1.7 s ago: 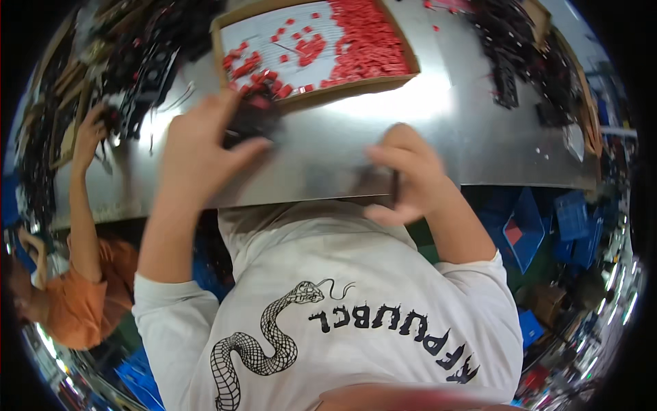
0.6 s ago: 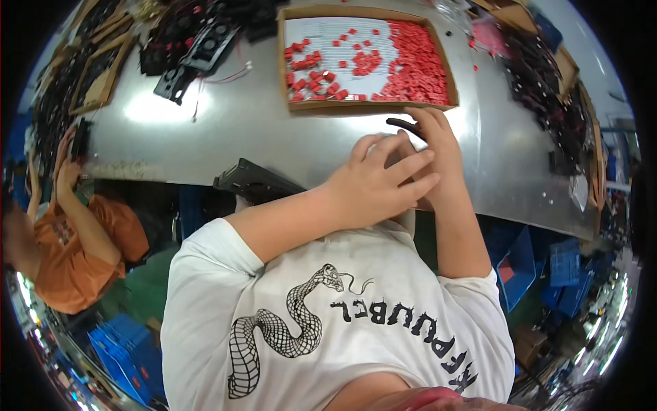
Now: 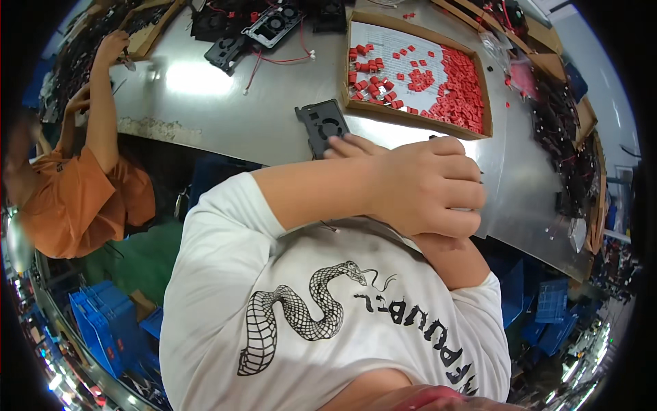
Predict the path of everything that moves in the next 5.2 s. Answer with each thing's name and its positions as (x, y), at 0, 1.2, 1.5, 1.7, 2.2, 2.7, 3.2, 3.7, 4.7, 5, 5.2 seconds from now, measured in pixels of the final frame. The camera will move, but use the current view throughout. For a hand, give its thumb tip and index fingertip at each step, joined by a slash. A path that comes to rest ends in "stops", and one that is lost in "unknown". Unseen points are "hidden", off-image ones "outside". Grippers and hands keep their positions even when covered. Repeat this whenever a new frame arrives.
black dual-fan module with wires: (327, 132) (354, 147) (357, 143) (358, 140) (360, 150) (370, 168) (366, 162) (367, 170) stops
small red switch with metal pins: hidden hidden (394, 108) (413, 119) (412, 161) (419, 170) (393, 158) (397, 168) (399, 166) hidden hidden
small flat red square clip: hidden hidden hidden hidden hidden hidden hidden hidden (421, 101) (401, 164) (399, 166)
left hand: (458, 246)/(458, 223) (350, 175)/(354, 111) (355, 172)/(353, 109) (353, 167)/(358, 109) (350, 172)/(365, 117) (365, 198)/(378, 137) (366, 192)/(372, 132) (366, 193)/(373, 142) stops
right hand: (349, 134)/(344, 108) (423, 106)/(421, 95) (414, 121)/(406, 110) (425, 130)/(416, 120) (412, 165)/(415, 153) (416, 175)/(423, 173) (406, 172)/(415, 170) (412, 171)/(415, 154) (422, 108)/(420, 100) (408, 169)/(409, 164) (404, 172)/(407, 163)

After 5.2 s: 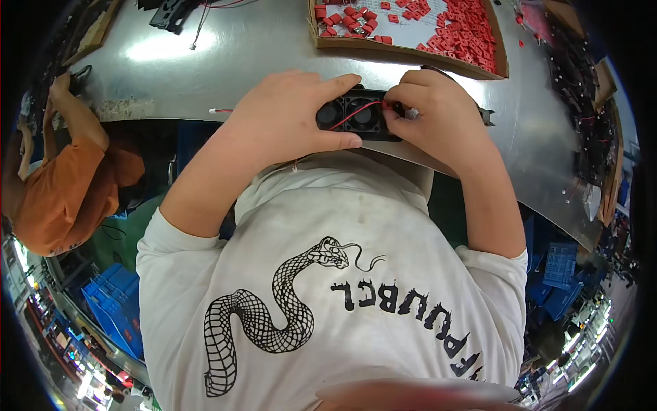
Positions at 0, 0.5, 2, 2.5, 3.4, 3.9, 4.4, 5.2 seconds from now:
black dual-fan module with wires: (345, 114) (348, 116) (362, 124) (361, 122) (364, 124) (365, 132) (369, 133) (371, 134)
dark-handled cutting pliers: (481, 115) (459, 103) (484, 128) (481, 114) (458, 122) (443, 110) (456, 126) (448, 128)
small flat red square clip: (386, 105) (386, 110) (400, 117) (397, 115) (398, 114) (400, 120) (403, 125) (406, 128)
left hand: (347, 139)/(350, 81) (348, 141)/(351, 81) (363, 150)/(368, 96) (360, 147)/(365, 94) (365, 149)/(365, 94) (362, 157)/(374, 104) (374, 158)/(373, 102) (375, 160)/(375, 102)
right hand: (394, 112)/(396, 100) (413, 162)/(450, 93) (599, 202)/(525, 138) (585, 191)/(507, 122) (558, 168)/(496, 82) (513, 115)/(412, 135) (542, 179)/(473, 77) (521, 164)/(451, 72)

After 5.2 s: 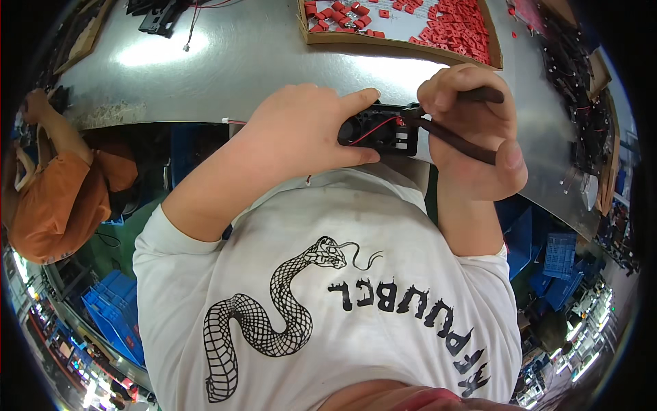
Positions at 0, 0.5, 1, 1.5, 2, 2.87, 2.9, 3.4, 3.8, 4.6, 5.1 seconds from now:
black dual-fan module with wires: (364, 128) (363, 128) (367, 135) (368, 129) (362, 128) (362, 129) (363, 128) (338, 112) outside stops
black dual-fan module with wires: hidden hidden hidden hidden hidden hidden hidden hidden hidden (506, 82) (518, 105)
dark-handled cutting pliers: (443, 119) (445, 116) (446, 121) (462, 121) (456, 117) (450, 145) (450, 144) (483, 137) (458, 95) stops
small flat red square clip: (400, 121) (397, 120) (403, 128) (402, 122) (398, 120) (397, 125) (397, 124) (379, 104) hidden hidden hidden
left hand: (369, 155)/(368, 96) (368, 154)/(367, 96) (367, 156)/(370, 100) (363, 153)/(369, 98) (362, 152)/(368, 95) (362, 152)/(370, 96) (362, 153)/(369, 96) (345, 135)/(349, 73) unknown
right hand: (520, 152)/(445, 62) (522, 160)/(448, 58) (521, 161)/(438, 84) (560, 152)/(518, 67) (550, 150)/(513, 65) (533, 204)/(517, 120) (532, 203)/(515, 122) (535, 195)/(524, 131) (488, 77)/(502, 51) (502, 109)/(509, 89) (505, 93)/(517, 86)

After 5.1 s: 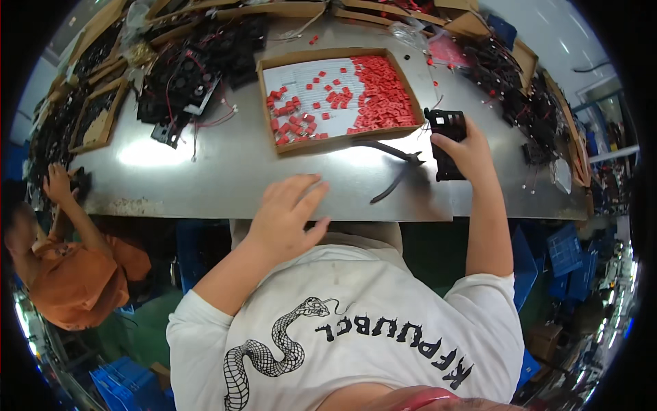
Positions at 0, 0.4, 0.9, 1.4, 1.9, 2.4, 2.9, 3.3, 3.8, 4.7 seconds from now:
black dual-fan module with wires: (449, 144) (372, 199) (300, 187) (295, 190) (294, 187) (302, 196) (311, 196) stops
small red switch with metal pins: hidden hidden hidden hidden (303, 126) (344, 176) (333, 186) (331, 185) hidden hidden
left hand: (326, 222)/(334, 189) (371, 244)/(330, 179) (311, 214)/(278, 155) (294, 214)/(298, 169) (305, 206)/(287, 160) (317, 220)/(293, 166) (325, 221)/(307, 170) (323, 217)/(308, 169) (328, 222)/(314, 175) (327, 221)/(310, 176)
right hand: (434, 140)/(444, 129) (354, 213)/(371, 183) (334, 128)/(335, 127) (314, 113)/(308, 108) (308, 125)/(311, 117) (351, 183)/(351, 170) (355, 196)/(358, 186) (339, 193)/(340, 181) (344, 194)/(341, 183) (346, 187)/(340, 178)

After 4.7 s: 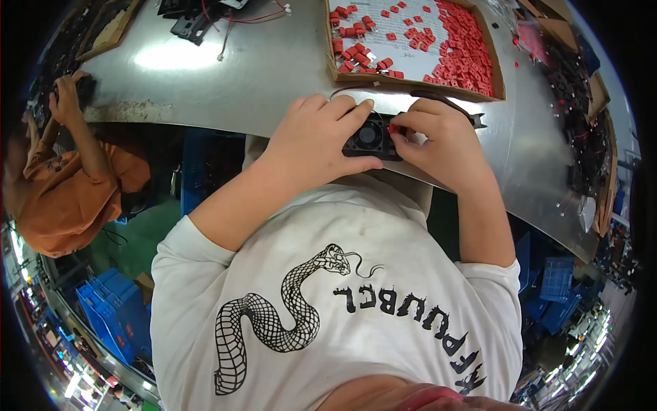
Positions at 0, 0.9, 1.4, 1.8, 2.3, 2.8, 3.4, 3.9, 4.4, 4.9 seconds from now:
black dual-fan module with wires: (363, 137) (360, 135) (381, 144) (382, 148) (386, 146) (383, 147) (378, 151) (385, 148) (388, 152) (388, 165)
dark-handled cutting pliers: (467, 116) (455, 170) (462, 146) (474, 145) (483, 147) (458, 147) (437, 138) (452, 154) (451, 151) (462, 156)
small flat red square clip: (393, 129) (391, 128) (411, 138) (406, 137) (409, 138) (408, 137) (409, 140) (410, 143) (411, 145) hidden
left hand: (371, 165)/(367, 107) (369, 163)/(369, 104) (386, 167)/(394, 114) (384, 162)/(390, 110) (388, 171)/(391, 115) (382, 173)/(387, 116) (384, 173)/(390, 135) (384, 172)/(395, 119) (381, 172)/(397, 121) (386, 184)/(403, 134)
right hand: (403, 133)/(400, 121) (435, 190)/(448, 143) (542, 164)/(461, 135) (556, 166)/(469, 139) (584, 220)/(526, 116) (543, 205)/(485, 115) (490, 126)/(404, 167) (515, 241)/(461, 112) (503, 239)/(448, 109) (530, 182)/(444, 174)

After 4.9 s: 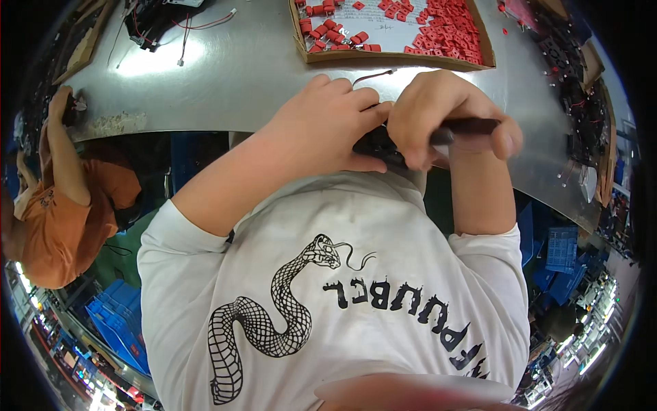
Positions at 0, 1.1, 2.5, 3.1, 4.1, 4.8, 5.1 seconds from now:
black dual-fan module with wires: (376, 145) (368, 126) (158, 12) stops
black dual-fan module with wires: hidden hidden (559, 33) (430, 98) (371, 183) (325, 87) (331, 96)
dark-handled cutting pliers: (452, 130) (441, 158) (453, 100) stops
left hand: (373, 166)/(387, 110) (369, 154)/(372, 94) (294, 112)/(292, 64) (379, 149)/(408, 97) (334, 195)/(397, 152) (331, 116)/(342, 59) (330, 128)/(343, 64)
right hand: (532, 157)/(432, 153) (493, 267)/(495, 161) (550, 46)/(552, 34) (485, 130)/(484, 120) (362, 21)/(376, 25) (383, 34)/(383, 23) (391, 36)/(386, 23)

